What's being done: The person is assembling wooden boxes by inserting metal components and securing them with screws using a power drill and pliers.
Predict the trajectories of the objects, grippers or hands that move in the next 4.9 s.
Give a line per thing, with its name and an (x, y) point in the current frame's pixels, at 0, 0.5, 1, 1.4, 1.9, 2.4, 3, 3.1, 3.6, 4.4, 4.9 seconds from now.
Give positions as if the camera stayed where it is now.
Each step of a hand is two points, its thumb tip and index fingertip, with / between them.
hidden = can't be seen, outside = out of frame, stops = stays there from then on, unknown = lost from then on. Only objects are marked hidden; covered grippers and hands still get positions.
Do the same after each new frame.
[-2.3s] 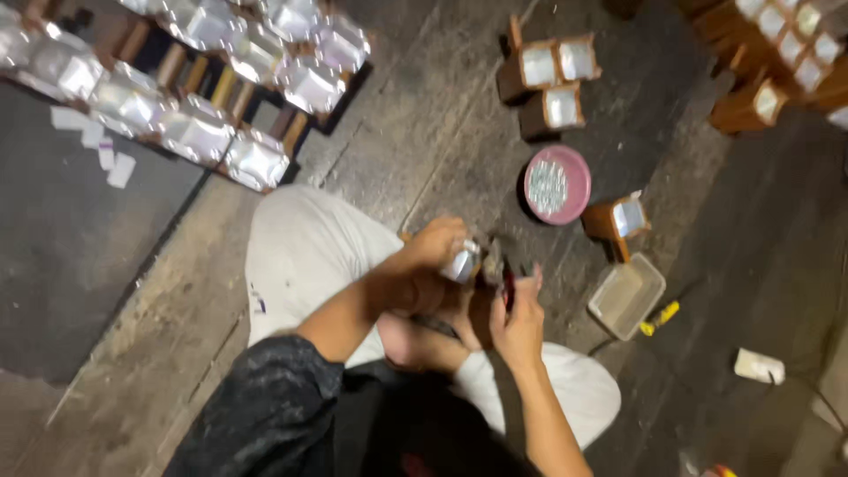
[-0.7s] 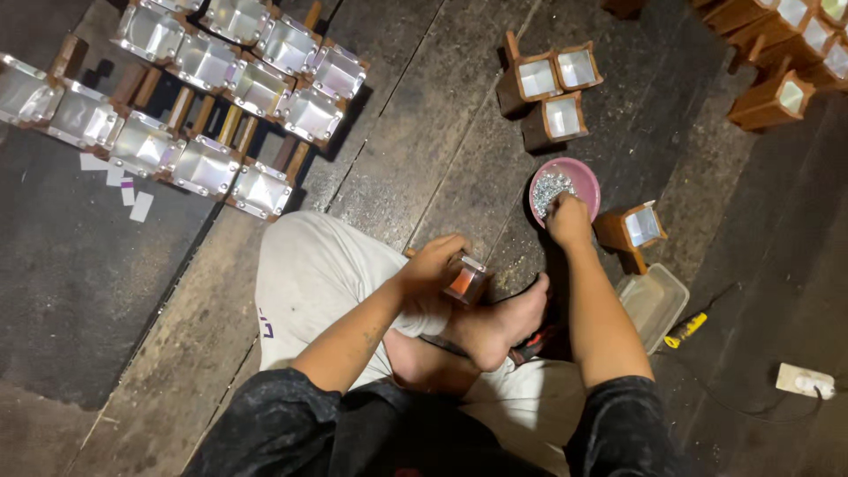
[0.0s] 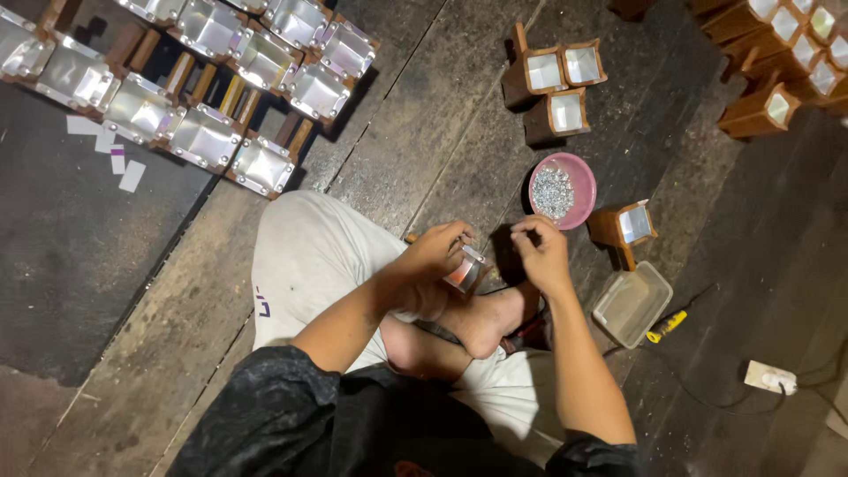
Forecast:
wooden box with metal lining and handle: (465, 270) (463, 269) (463, 271) (463, 269) (462, 271) (460, 273) (460, 277) (460, 277) (462, 277) (464, 269) (474, 227)
red and black claw hammer: (527, 334) (527, 334) hidden hidden hidden (546, 323) (482, 293) (491, 298) (489, 304) (512, 298) (573, 317)
left hand: (463, 254)/(471, 236) (464, 252)/(471, 232) (463, 252)/(463, 229) (465, 251)/(461, 230) (465, 254)/(461, 234) (460, 252)/(461, 238) (462, 253)/(460, 240) (462, 253)/(460, 240) (460, 251)/(455, 242) (460, 252)/(462, 241) (458, 215)/(466, 207)
right hand: (515, 231)/(515, 228) (479, 253)/(477, 246) (470, 249)/(485, 235) (469, 248)/(482, 232) (484, 253)/(499, 246) (544, 315)/(545, 320) (478, 311)/(496, 286) (478, 306)/(500, 277) (479, 299)/(511, 266) (497, 312)/(524, 286) (563, 315)/(584, 309)

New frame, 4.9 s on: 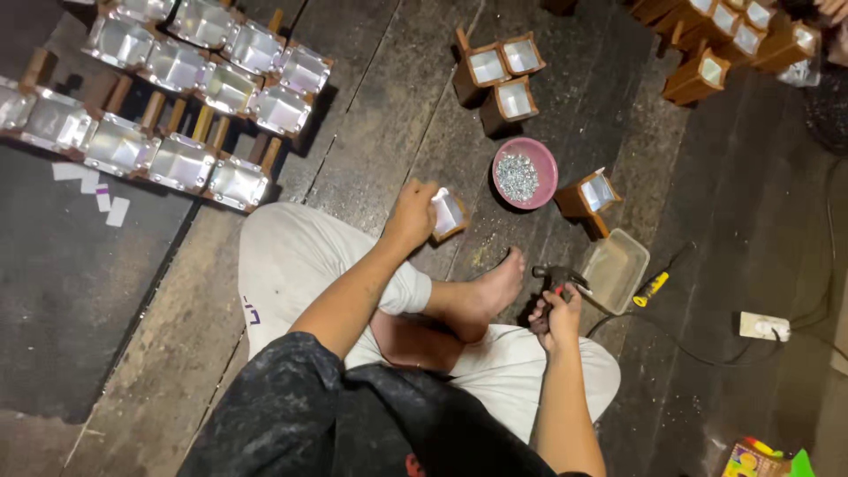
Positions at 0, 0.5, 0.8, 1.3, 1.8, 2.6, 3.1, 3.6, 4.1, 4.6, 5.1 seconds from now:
red and black claw hammer: (556, 289) (544, 291) (545, 290) (537, 284) stops
small metal strip: hidden hidden hidden hidden hidden (609, 262) (454, 202) stops
left hand: (430, 206)/(435, 197) (438, 214)/(437, 185) (438, 227)/(440, 197) (446, 235)/(436, 207) (431, 215)/(443, 201) (434, 220)/(438, 189) (446, 214)/(455, 180) (449, 203)/(459, 191) (452, 205)/(465, 186) stops
right hand: (547, 289)/(567, 281) (533, 299)/(541, 291) (528, 295)/(540, 290) (606, 257)/(608, 261) (601, 263)/(602, 260) (623, 269)/(622, 260) (468, 204)/(472, 199) (458, 208)/(463, 202) (461, 212)/(467, 200) (463, 213)/(473, 194) (466, 214)/(475, 195)

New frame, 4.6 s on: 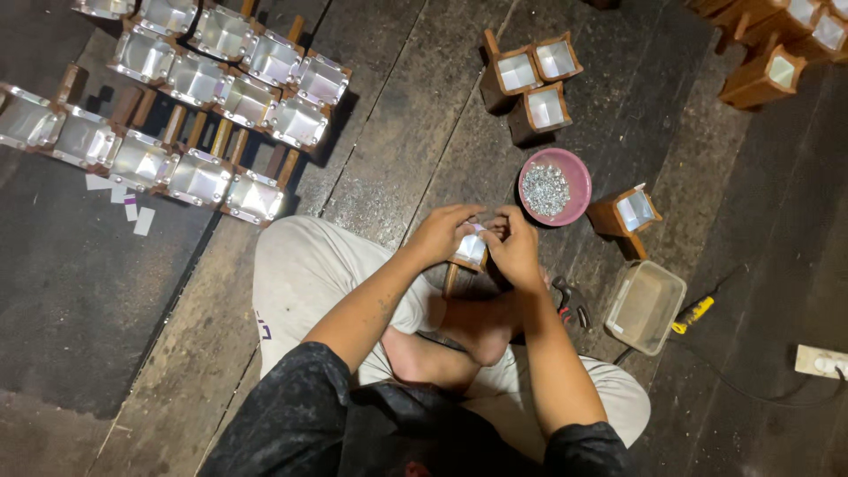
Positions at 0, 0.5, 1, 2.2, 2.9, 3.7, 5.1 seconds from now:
red power drill: hidden hidden hidden outside (641, 291) (512, 210) (490, 213)
right hand: (482, 232)/(494, 212) (485, 232)/(496, 213) (482, 231)/(494, 213) outside (676, 369)/(742, 329) (581, 283)/(617, 230) (562, 281)/(596, 223)

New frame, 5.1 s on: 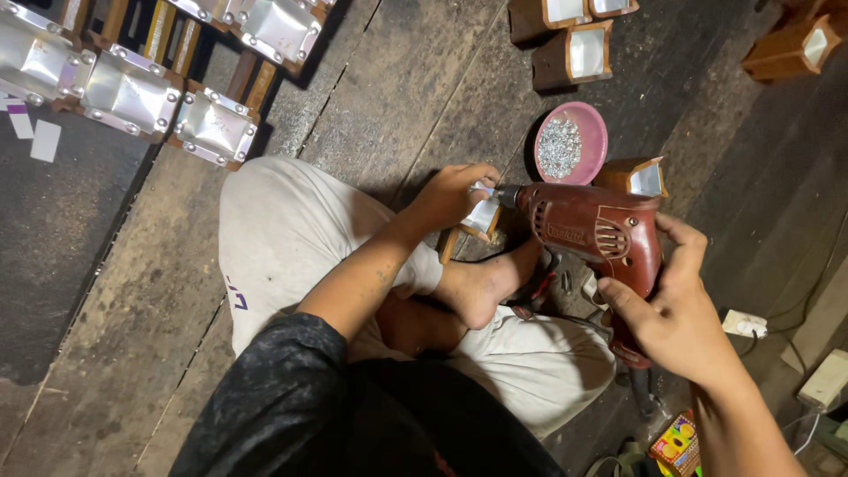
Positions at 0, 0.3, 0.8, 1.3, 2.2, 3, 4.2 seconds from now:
left hand: (485, 194)/(494, 183) (486, 194)/(490, 185) (485, 194)/(487, 187) (485, 195)/(489, 189) (476, 196)/(475, 177) stops
right hand: (610, 286)/(658, 224) (607, 287)/(655, 227) (606, 286)/(656, 223) (609, 286)/(658, 225) (598, 288)/(651, 229) stops

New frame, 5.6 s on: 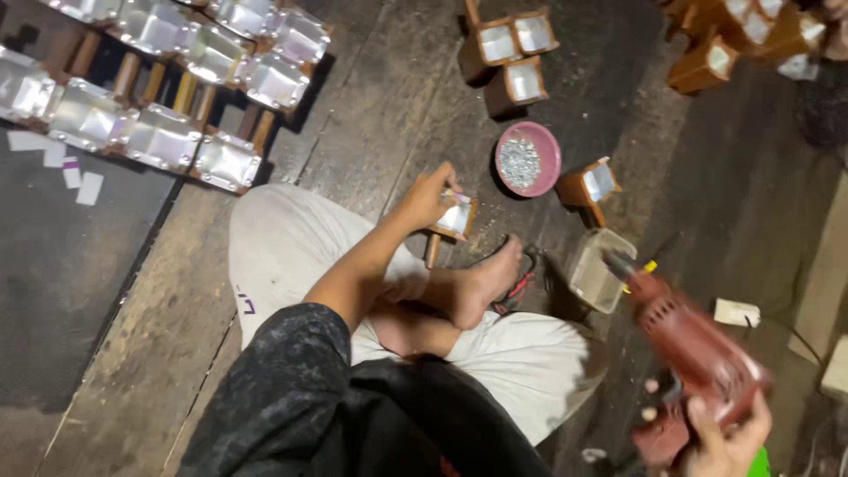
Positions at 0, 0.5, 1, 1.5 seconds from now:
red power drill: (696, 355) (564, 450) hidden hidden
right hand: (692, 397)/(734, 372) (575, 436)/(578, 432) unknown

